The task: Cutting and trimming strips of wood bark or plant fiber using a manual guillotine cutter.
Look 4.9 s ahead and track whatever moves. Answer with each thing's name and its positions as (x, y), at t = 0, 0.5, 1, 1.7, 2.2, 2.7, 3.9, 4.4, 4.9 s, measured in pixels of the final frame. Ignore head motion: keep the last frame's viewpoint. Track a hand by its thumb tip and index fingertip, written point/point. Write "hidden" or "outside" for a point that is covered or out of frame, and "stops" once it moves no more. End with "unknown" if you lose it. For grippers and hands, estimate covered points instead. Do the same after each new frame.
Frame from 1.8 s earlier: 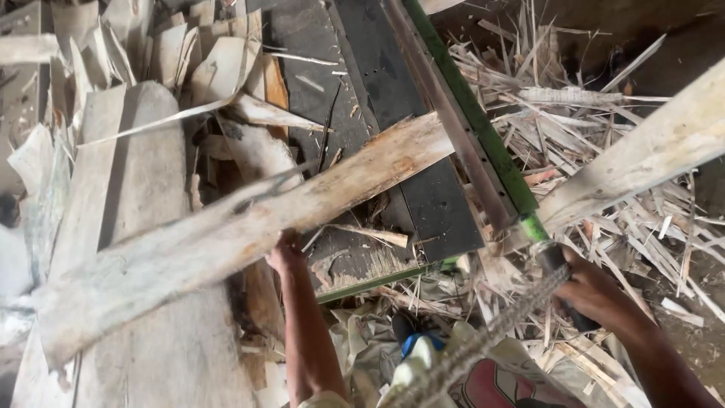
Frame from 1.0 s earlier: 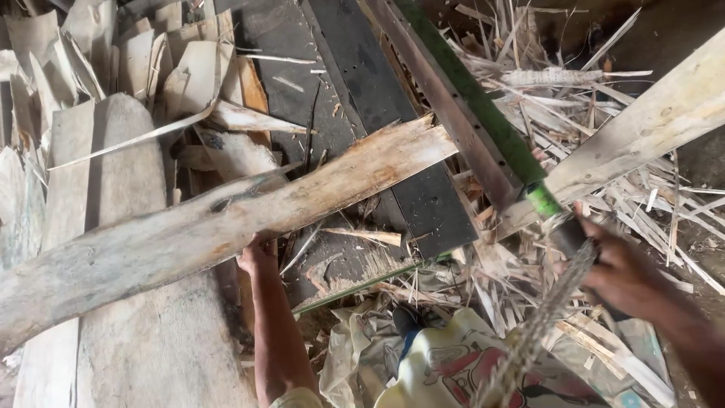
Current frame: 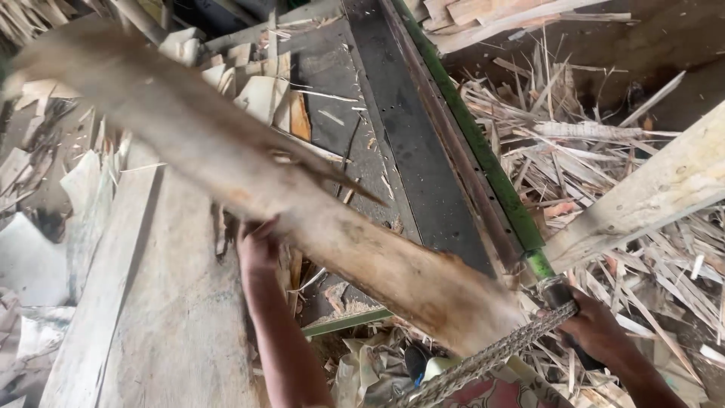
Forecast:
split wood veneer strip with a knot hole: (278, 193) (422, 185) (410, 173) (406, 160) (407, 162) (389, 161) (404, 168) (391, 164) (401, 157)
green guillotine blade lever with black handle: (481, 153) (481, 154) (471, 148) (473, 141) (466, 164) (470, 153) (467, 157) (465, 150) (464, 147)
left hand: (275, 217)/(260, 209) (416, 290)/(409, 279) (429, 305)/(440, 298) (426, 303)/(413, 274) (424, 312)/(417, 283) (406, 291)/(399, 284) (446, 310)/(412, 290) (431, 312)/(417, 288) (439, 305)/(424, 282)
right hand: (543, 314)/(546, 304) (546, 310)/(553, 293) (547, 320)/(550, 291) (543, 309)/(551, 285) (520, 330)/(527, 308) (545, 334)/(548, 309) (540, 333)/(543, 310) (542, 336)/(542, 307) (539, 325)/(538, 309)

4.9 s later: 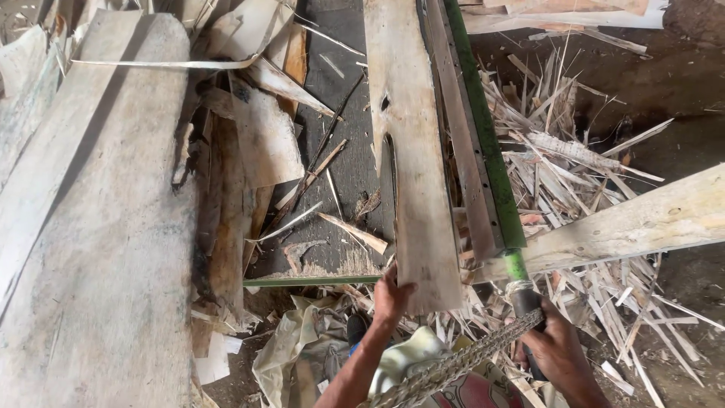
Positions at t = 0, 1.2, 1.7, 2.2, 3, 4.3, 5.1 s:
split wood veneer strip with a knot hole: (412, 127) (415, 108) (418, 102) (404, 114) (401, 137) (398, 149) (387, 131)
green guillotine blade lever with black handle: (484, 130) (473, 144) (467, 148) (476, 143) (495, 145) (494, 149) (484, 142)
left hand: (415, 286)/(405, 261) (417, 243)/(404, 220) (414, 240)/(408, 219) (395, 257)/(393, 239) (421, 296)/(406, 258) (398, 303)/(379, 272) (391, 278)/(388, 268)
right hand: (515, 322)/(515, 307) (493, 318)/(510, 296) (480, 322)/(489, 308) (502, 330)/(509, 306) (509, 330)/(521, 311) (514, 324)/(526, 302) (518, 331)/(500, 318)

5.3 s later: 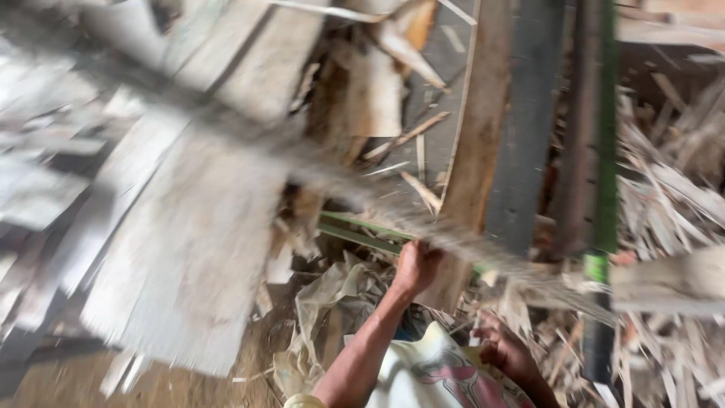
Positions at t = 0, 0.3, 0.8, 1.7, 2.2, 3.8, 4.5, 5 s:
split wood veneer strip with a knot hole: (478, 125) (343, 101) (58, 157) hidden hidden hidden hidden hidden
long pale veneer strip with dark streaks: (159, 125) (159, 125) (159, 125) (159, 125) (159, 125) (298, 150) (555, 135) (469, 198)
left hand: (439, 252)/(439, 246) (372, 257)/(363, 230) (99, 233)/(115, 219) (266, 261)/(264, 248) (224, 235)/(223, 228) (258, 273)/(272, 264) (492, 255)/(489, 234) (458, 188)/(443, 183)
right hand: (504, 328)/(485, 314) (447, 302)/(435, 286) (230, 225)/(232, 227) (326, 277)/(326, 273) (264, 224)/(262, 216) (325, 178)/(339, 167) (530, 204)/(545, 193) (510, 309)/(502, 274)

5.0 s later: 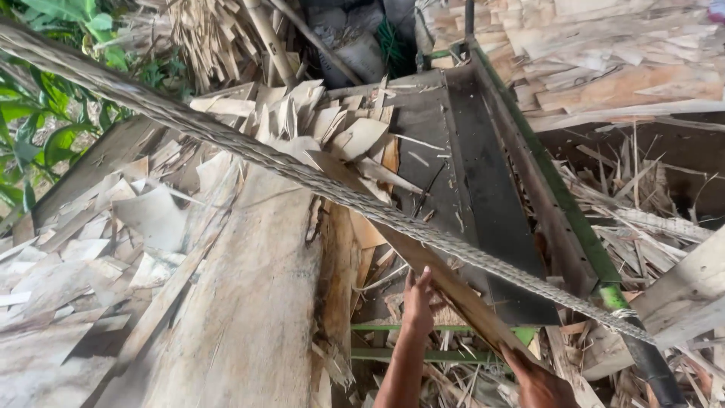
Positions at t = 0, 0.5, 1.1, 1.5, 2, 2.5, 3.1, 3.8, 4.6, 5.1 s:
green guillotine blade lever with black handle: (549, 187) (549, 187) (549, 187) (549, 187) (549, 187) (549, 187) (549, 187) (549, 187) (549, 187) (571, 164)
long pale veneer strip with dark streaks: (436, 272) (413, 240) (345, 195) (405, 201) (419, 203) (377, 202) (326, 200) (437, 209) (490, 226) (504, 217)
thin curled wood sliver: (280, 168) (280, 168) (280, 168) (280, 168) (476, 334) (580, 213) hidden hidden hidden hidden
left hand: (426, 267)/(415, 266) (423, 276)/(418, 267) (332, 239)/(333, 227) (333, 348)/(326, 336) (347, 363)/(346, 342) unknown

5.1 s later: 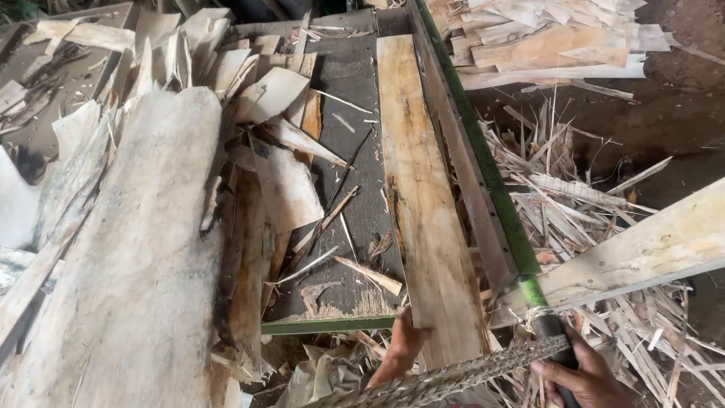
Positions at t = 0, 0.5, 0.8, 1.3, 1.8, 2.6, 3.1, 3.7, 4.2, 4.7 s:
green guillotine blade lever with black handle: (481, 164) (426, 156) (413, 154) (419, 153) (443, 172) (473, 175) (491, 177) stops
long pale veneer strip with dark streaks: (425, 193) (422, 187) (423, 175) (416, 152) (419, 171) (415, 182) (413, 204) (408, 194) (398, 160) (409, 190)
left hand: (433, 330)/(419, 305) (434, 319)/(420, 298) (439, 311)/(423, 294) (430, 270)/(410, 255) (431, 278)/(417, 263) (417, 295)/(414, 277) (418, 329)/(416, 320) (408, 313)/(406, 305) (404, 306)/(399, 279) (398, 326)/(364, 305)
right hand: (535, 362)/(540, 327) (539, 353)/(544, 318) (515, 347)/(517, 326) (510, 345)/(526, 313) (508, 359)/(515, 342) (518, 362)/(529, 335) (482, 319)/(474, 324) (501, 390)/(501, 389) (507, 397)/(506, 383) (551, 347)/(527, 342)

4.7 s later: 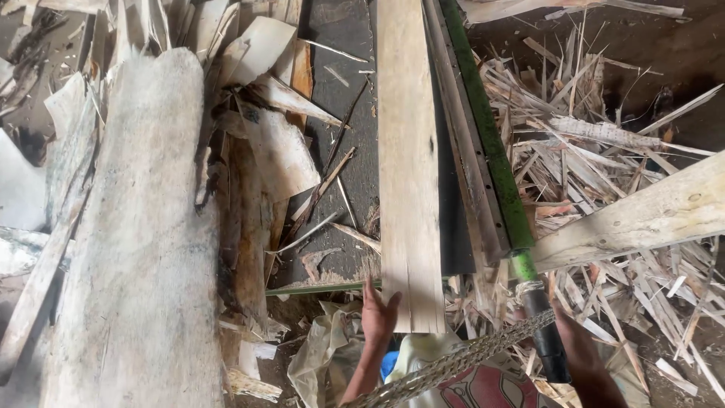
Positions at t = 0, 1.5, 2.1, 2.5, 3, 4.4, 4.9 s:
green guillotine blade lever with black handle: (487, 136) (458, 123) (458, 130) (454, 137) (461, 136) (465, 145) (484, 128)
long pale veneer strip with dark streaks: (409, 153) (416, 164) (412, 169) (415, 170) (421, 162) (404, 136) (388, 153)
left hand: (400, 291)/(366, 271) (431, 304)/(425, 287) (422, 313)/(413, 293) (432, 304)/(428, 285) (436, 290)/(432, 276) (419, 262)/(413, 251) (367, 289)/(384, 286)
right hand: (553, 310)/(531, 304) (512, 313)/(524, 289) (527, 327)/(535, 291) (517, 323)/(525, 291) (508, 316)/(522, 294) (515, 327)/(523, 300) (539, 315)/(528, 296)

